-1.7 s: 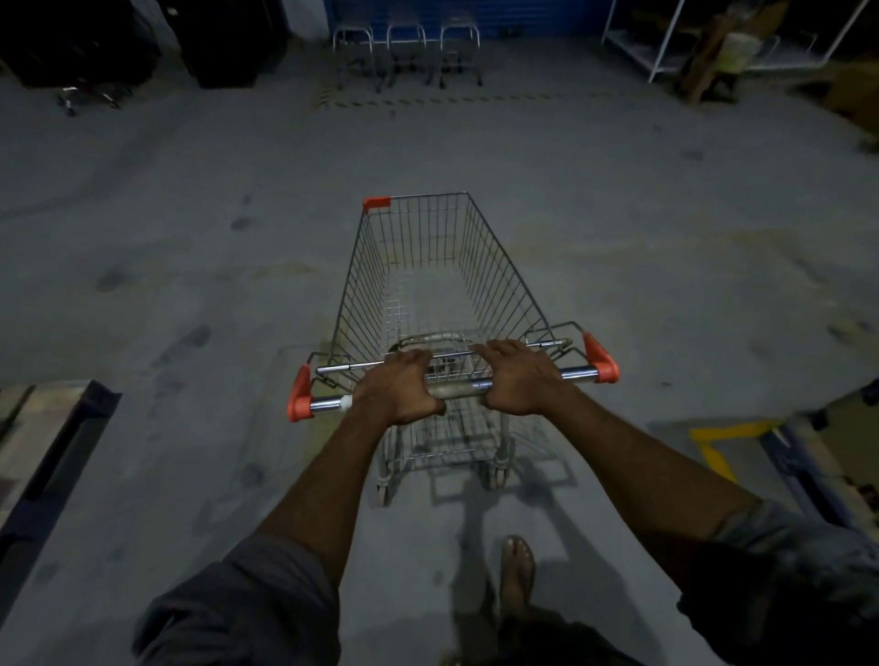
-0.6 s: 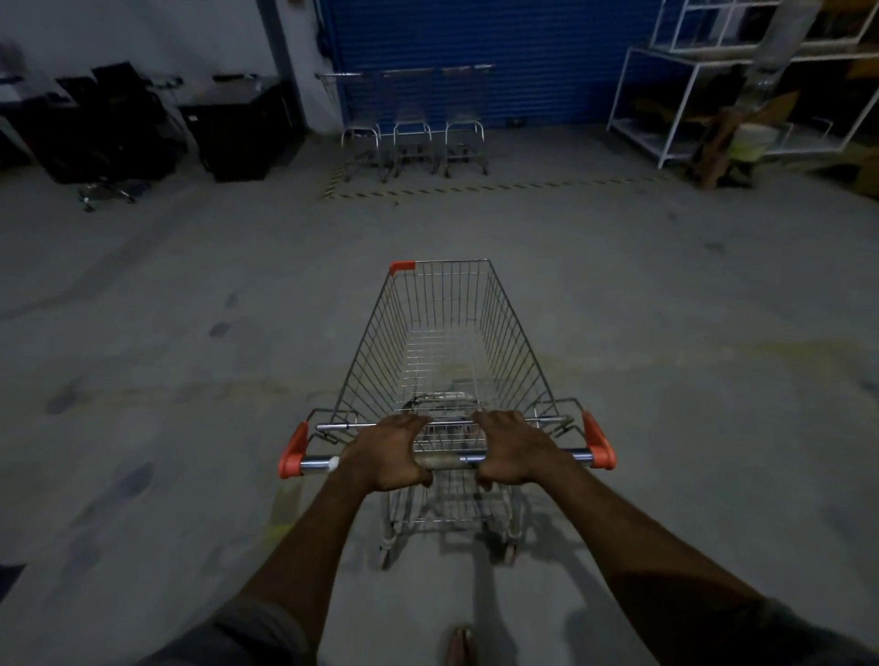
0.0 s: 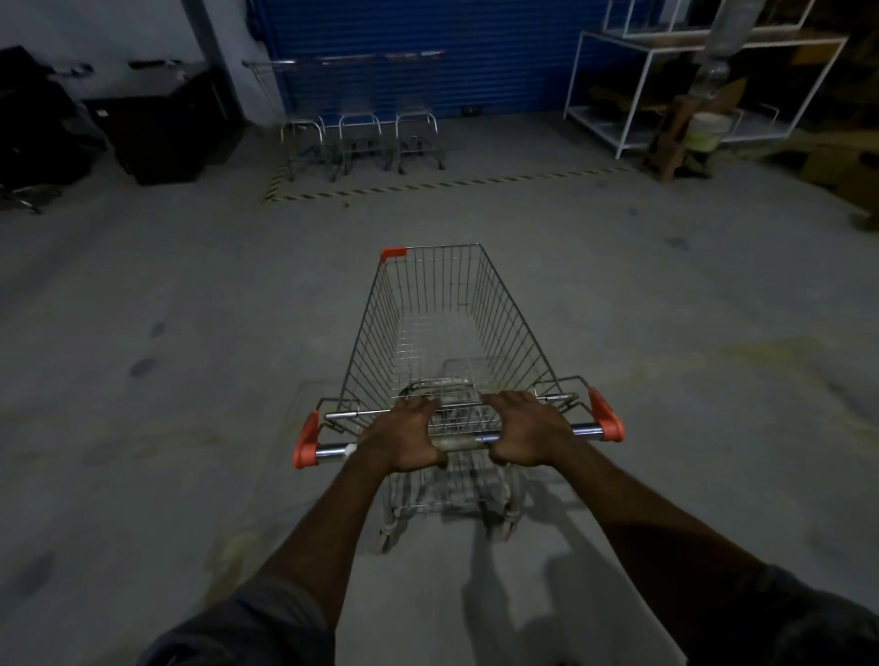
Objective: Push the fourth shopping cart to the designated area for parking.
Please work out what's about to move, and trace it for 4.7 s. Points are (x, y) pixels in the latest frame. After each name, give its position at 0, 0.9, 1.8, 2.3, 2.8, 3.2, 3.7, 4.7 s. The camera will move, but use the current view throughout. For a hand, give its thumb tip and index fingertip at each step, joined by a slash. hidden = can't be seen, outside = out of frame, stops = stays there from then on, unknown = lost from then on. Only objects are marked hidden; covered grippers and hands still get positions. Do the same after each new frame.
shopping cart with one red front corner cap: (444, 368) (523, 256) (538, 179) (547, 158) (541, 130) (537, 114) (536, 100) (516, 80)
left hand: (448, 463)/(439, 397) (533, 292)/(526, 265) (550, 194)/(538, 200) (556, 166)/(550, 162) (549, 141)/(543, 126) (544, 118)/(538, 114) (540, 105)/(531, 109) (514, 88)/(510, 84)
right hand: (491, 454)/(487, 392) (563, 288)/(557, 267) (578, 198)/(586, 201) (575, 167)/(575, 170) (563, 136)/(562, 125) (555, 120)/(554, 112) (555, 103)/(559, 102) (533, 85)/(535, 83)

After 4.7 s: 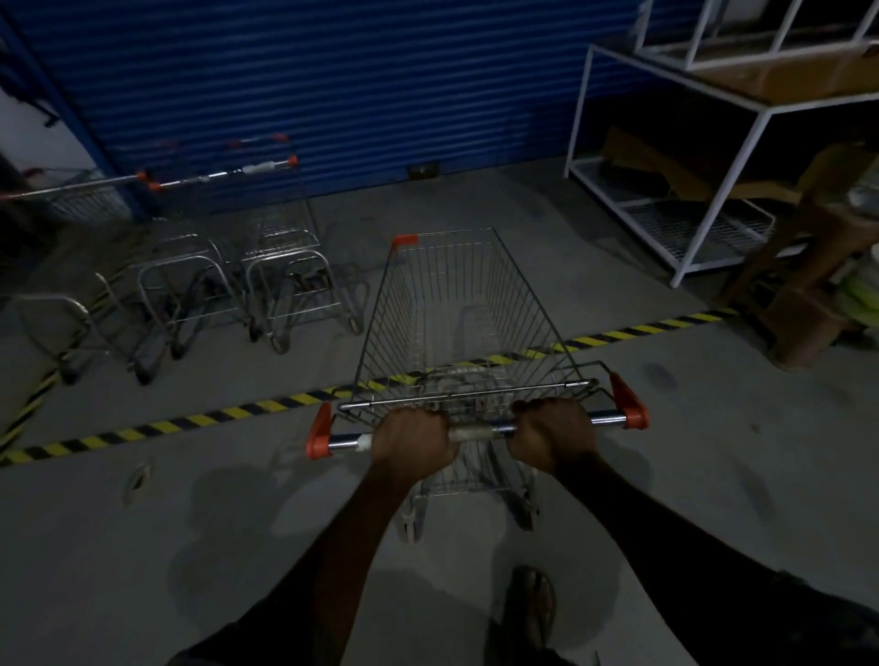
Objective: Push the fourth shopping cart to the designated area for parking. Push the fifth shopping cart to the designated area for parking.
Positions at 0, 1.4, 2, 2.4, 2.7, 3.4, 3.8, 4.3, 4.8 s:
shopping cart with one red front corner cap: (460, 350) (407, 223) (384, 201) (379, 190) (377, 183) (379, 200) stops
left hand: (445, 450)/(425, 441) (395, 219)/(393, 210) (377, 203)/(363, 177) (364, 189)/(358, 161) (364, 168)/(360, 154) (338, 152)/(338, 157) (289, 162)/(291, 176) (163, 236)/(144, 232) outside
right hand: (520, 439)/(528, 426) (436, 216)/(440, 212) (404, 187)/(399, 171) (404, 195)/(401, 162) (393, 183)/(398, 170) (359, 161)/(364, 168) (315, 179)/(317, 190) (200, 233)/(198, 238) (34, 410)/(25, 405)

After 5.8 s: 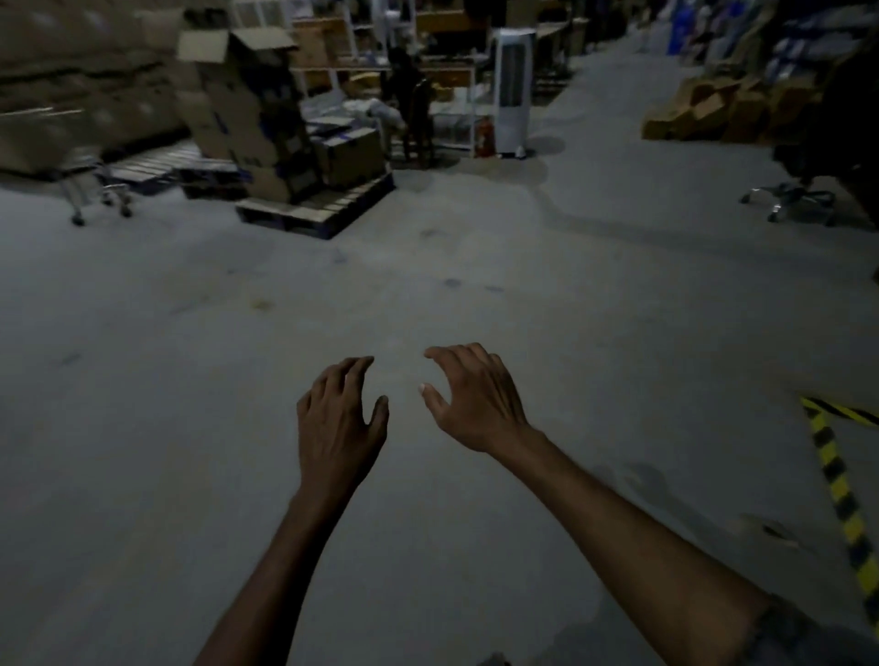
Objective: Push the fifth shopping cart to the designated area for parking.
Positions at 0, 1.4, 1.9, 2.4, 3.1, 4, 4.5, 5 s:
left hand: (377, 400)/(360, 361) (118, 248)/(91, 232) (81, 210)/(53, 194) (24, 188)/(3, 179) (4, 165)/outside outside outside outside
right hand: (423, 383)/(428, 351) (144, 247)/(142, 229) (104, 201)/(102, 188) (38, 178)/(43, 167) (17, 155)/(21, 147) outside/(2, 136) outside outside

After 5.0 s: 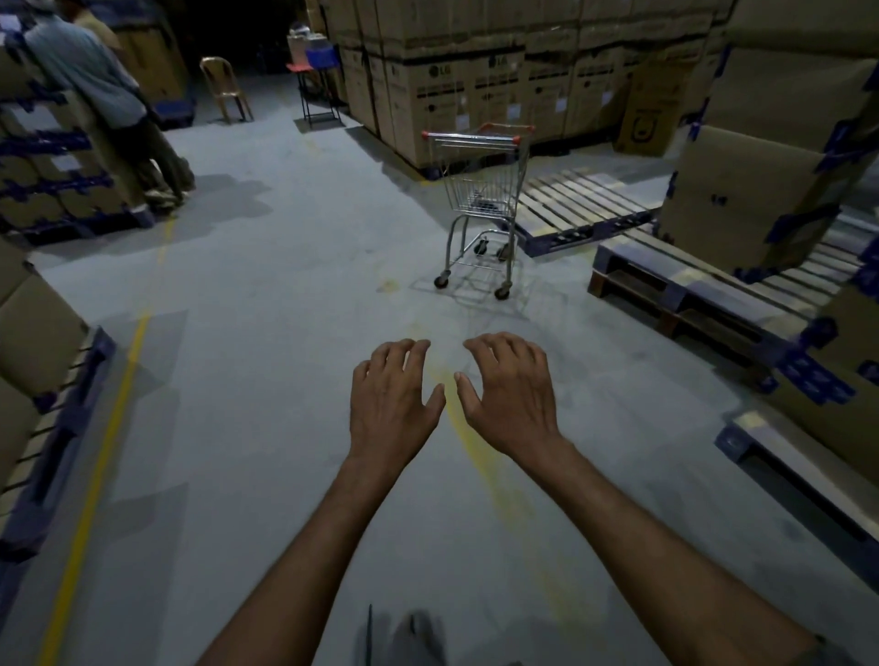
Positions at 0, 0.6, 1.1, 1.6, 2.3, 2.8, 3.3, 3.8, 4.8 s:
shopping cart with two red front corner caps: (483, 199) (483, 199) (483, 199) (483, 199) (483, 199) (497, 188) (496, 201) (507, 211) (551, 246)
left hand: (438, 380)/(420, 341) (417, 232)/(411, 208) (443, 184)/(438, 164) (458, 154)/(451, 139) (456, 140)/(457, 123) (461, 147)/(463, 136) (467, 153)/(466, 151) (477, 166)/(474, 168) (463, 190)/(467, 190)
right hand: (462, 368)/(471, 341) (439, 222)/(450, 212) (458, 179)/(462, 166) (463, 151)/(466, 140) (471, 140)/(476, 126) (478, 151)/(482, 137) (482, 156)/(490, 153) (491, 167)/(500, 165) (472, 192)/(483, 197)

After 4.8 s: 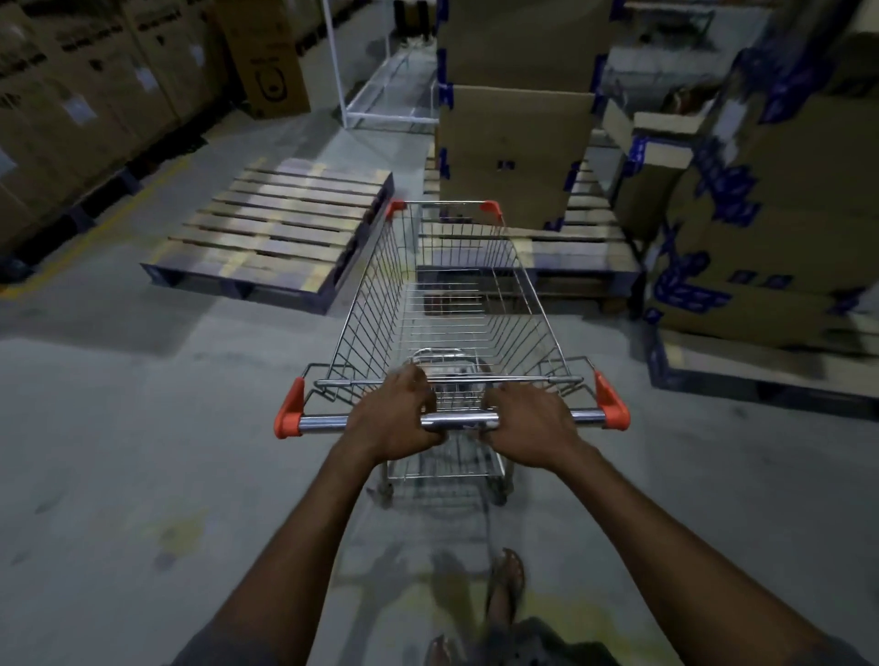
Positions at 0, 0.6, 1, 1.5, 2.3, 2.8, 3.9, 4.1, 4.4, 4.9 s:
shopping cart with two red front corner caps: (448, 330) (537, 374) (608, 416) (717, 468) outside outside outside outside outside outside
left hand: (450, 441)/(432, 422) (573, 572)/(534, 557) (703, 660)/(660, 626) outside outside outside outside outside outside unknown
right hand: (478, 434)/(493, 420) (635, 585)/(666, 592) outside outside outside outside outside outside unknown

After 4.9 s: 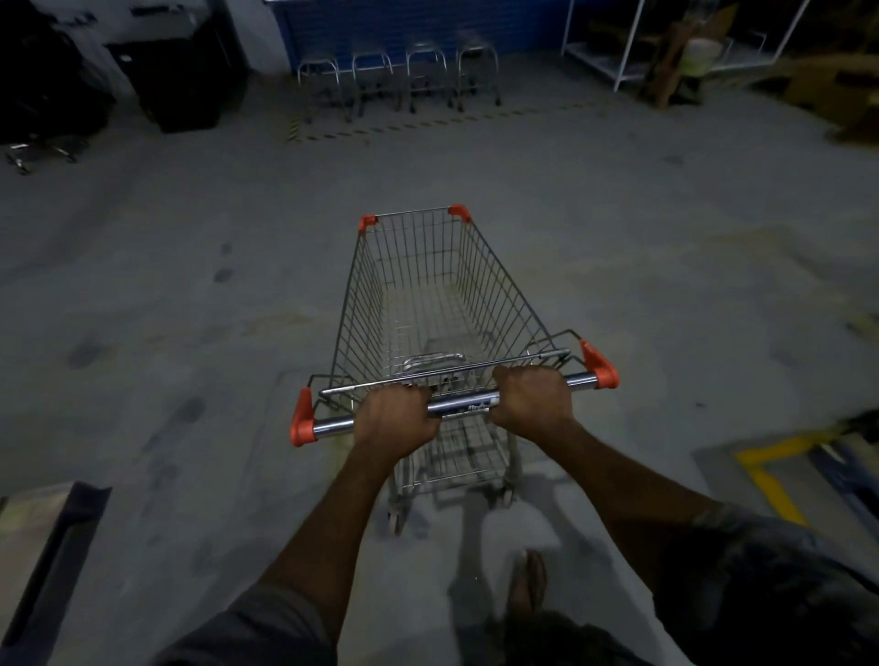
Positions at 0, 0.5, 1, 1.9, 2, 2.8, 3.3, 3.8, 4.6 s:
shopping cart with two red front corner caps: (433, 332) (466, 244) (495, 180) (524, 105) (532, 98) (564, 64) (564, 48) (575, 32) (585, 15)
left hand: (435, 413)/(418, 398) (449, 308)/(438, 299) (481, 232)/(470, 233) (526, 144)/(520, 134) (533, 135)/(526, 125) (561, 97)/(554, 94) (565, 74)/(557, 77) (570, 56)/(564, 57) (581, 35)/(576, 39)
right hand: (497, 401)/(505, 384) (510, 309)/(517, 293) (524, 233)/(529, 225) (554, 143)/(561, 143) (558, 134)/(565, 136) (580, 88)/(586, 93) (587, 68)/(589, 70) (589, 47)/(593, 53) (595, 35)/(598, 31)

